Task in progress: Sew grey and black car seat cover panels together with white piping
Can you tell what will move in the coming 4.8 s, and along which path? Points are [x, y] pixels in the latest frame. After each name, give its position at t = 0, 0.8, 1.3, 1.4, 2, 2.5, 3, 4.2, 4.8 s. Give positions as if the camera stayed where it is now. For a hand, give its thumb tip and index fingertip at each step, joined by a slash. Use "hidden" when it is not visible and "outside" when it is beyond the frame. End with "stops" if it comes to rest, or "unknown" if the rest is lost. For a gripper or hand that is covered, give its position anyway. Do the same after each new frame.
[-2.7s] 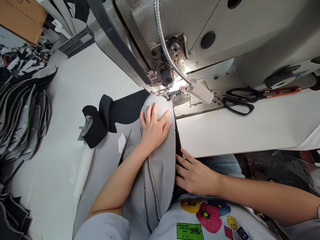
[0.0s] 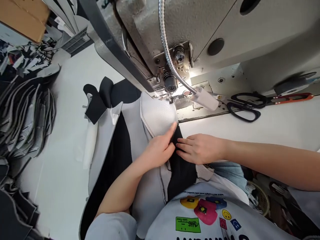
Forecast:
grey and black car seat cover: [138, 143] [132, 128] [130, 134] [130, 134] [130, 131] [126, 129] [126, 124] [119, 120] [119, 117]
left hand: [170, 143]/[174, 122] [166, 126]/[170, 109] [161, 131]/[168, 116] [163, 130]/[168, 115] [164, 122]/[171, 112] [152, 122]/[162, 111] [163, 116]/[169, 114] [159, 121]/[164, 112] [168, 114]/[172, 118]
right hand: [183, 154]/[179, 152] [182, 135]/[172, 133] [181, 146]/[171, 142] [182, 145]/[171, 141] [184, 126]/[172, 124] [176, 133]/[170, 132] [173, 130]/[170, 127] [176, 131]/[177, 132] [173, 129]/[175, 127]

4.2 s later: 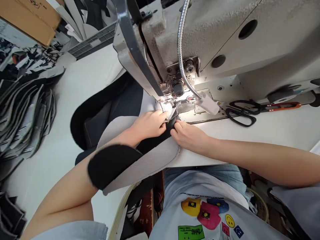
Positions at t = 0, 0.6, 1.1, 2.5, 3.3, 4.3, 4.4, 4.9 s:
grey and black car seat cover: [125, 120] [125, 117] [121, 108] [127, 111] [128, 104] [134, 104] [133, 104] [133, 115]
left hand: [163, 123]/[167, 115] [171, 117]/[175, 121] [170, 115]/[174, 112] [169, 114]/[161, 118] [160, 112]/[157, 119] [169, 116]/[167, 119] [169, 116]/[168, 119] [169, 125]/[172, 113]
right hand: [179, 133]/[179, 134] [176, 131]/[177, 129] [169, 126]/[170, 121] [179, 125]/[171, 115] [169, 137]/[169, 140] [175, 136]/[175, 138] [172, 134]/[172, 137] [175, 140]/[172, 138]

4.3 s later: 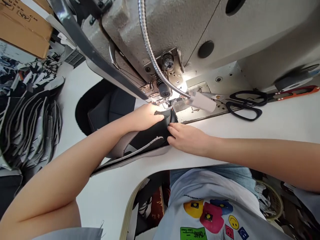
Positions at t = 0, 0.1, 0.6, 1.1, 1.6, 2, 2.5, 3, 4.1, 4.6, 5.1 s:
grey and black car seat cover: [124, 110] [123, 110] [125, 121] [122, 122] [121, 115] [120, 116] [116, 107] [117, 113] [125, 125] [127, 126] [122, 125]
left hand: [163, 118]/[162, 121] [162, 118]/[162, 121] [165, 127]/[168, 113] [167, 122]/[169, 113] [165, 113]/[169, 114] [167, 116]/[168, 116] unknown
right hand: [172, 138]/[173, 140] [169, 136]/[170, 139] [172, 142]/[170, 139] [173, 136]/[169, 133] [173, 130]/[172, 132] [170, 130]/[167, 129] [174, 141]/[167, 134] [171, 138]/[167, 139] [165, 142]/[165, 142] [176, 149]/[170, 142] [176, 136]/[169, 129]

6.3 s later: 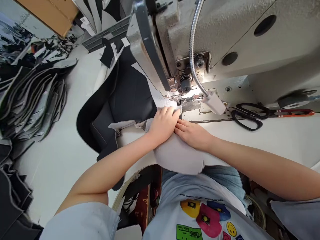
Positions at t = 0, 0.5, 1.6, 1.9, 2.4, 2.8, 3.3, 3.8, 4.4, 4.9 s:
grey and black car seat cover: [131, 110] [125, 112] [125, 107] [127, 118] [128, 118] [128, 117] [127, 119] [127, 115] [128, 113] [125, 108]
left hand: [175, 120]/[178, 112] [143, 154]/[146, 151] [161, 109]/[163, 112] [178, 132]/[185, 128] [161, 132]/[173, 126] [170, 134]/[180, 121] [164, 133]/[178, 119] [170, 123]/[179, 112] [168, 126]/[177, 124] [169, 116]/[178, 113]
right hand: [177, 133]/[173, 128] [173, 137]/[168, 127] [166, 159]/[160, 153] [166, 158]/[160, 152] [165, 159]/[160, 154] [173, 151]/[166, 148] [172, 153]/[169, 149] [172, 147]/[168, 142] [169, 148]/[169, 147] [172, 139]/[169, 136]

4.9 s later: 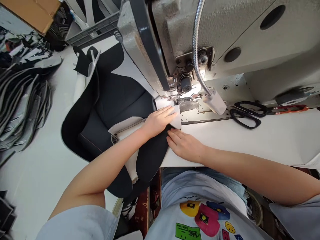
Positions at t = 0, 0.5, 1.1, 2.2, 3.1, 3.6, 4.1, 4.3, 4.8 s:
grey and black car seat cover: [119, 110] [119, 108] [116, 104] [96, 102] [86, 124] [70, 127] [101, 143] [103, 141] [58, 153]
left hand: [166, 117]/[177, 114] [172, 124]/[177, 123] [169, 115]/[174, 115] [168, 104]/[173, 104] [122, 123]/[124, 123] [138, 88]/[132, 100] unknown
right hand: [171, 141]/[168, 137] [172, 141]/[168, 135] [174, 133]/[170, 126] [180, 122]/[178, 114] [175, 140]/[169, 138] [174, 145]/[168, 144] [164, 131]/[154, 125] [167, 130]/[163, 129] [157, 116]/[160, 118]

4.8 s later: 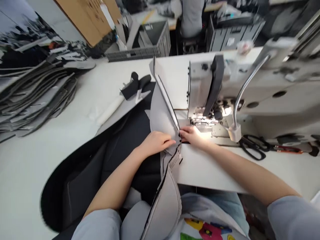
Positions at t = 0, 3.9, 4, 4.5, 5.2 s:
grey and black car seat cover: [125, 147] [154, 160] stops
white piping strip: hidden hidden outside [258, 182] [234, 170]
left hand: [174, 141]/[166, 144] [249, 211]/[260, 188] outside/[279, 211] [223, 152]/[222, 156] [217, 152]/[218, 137]

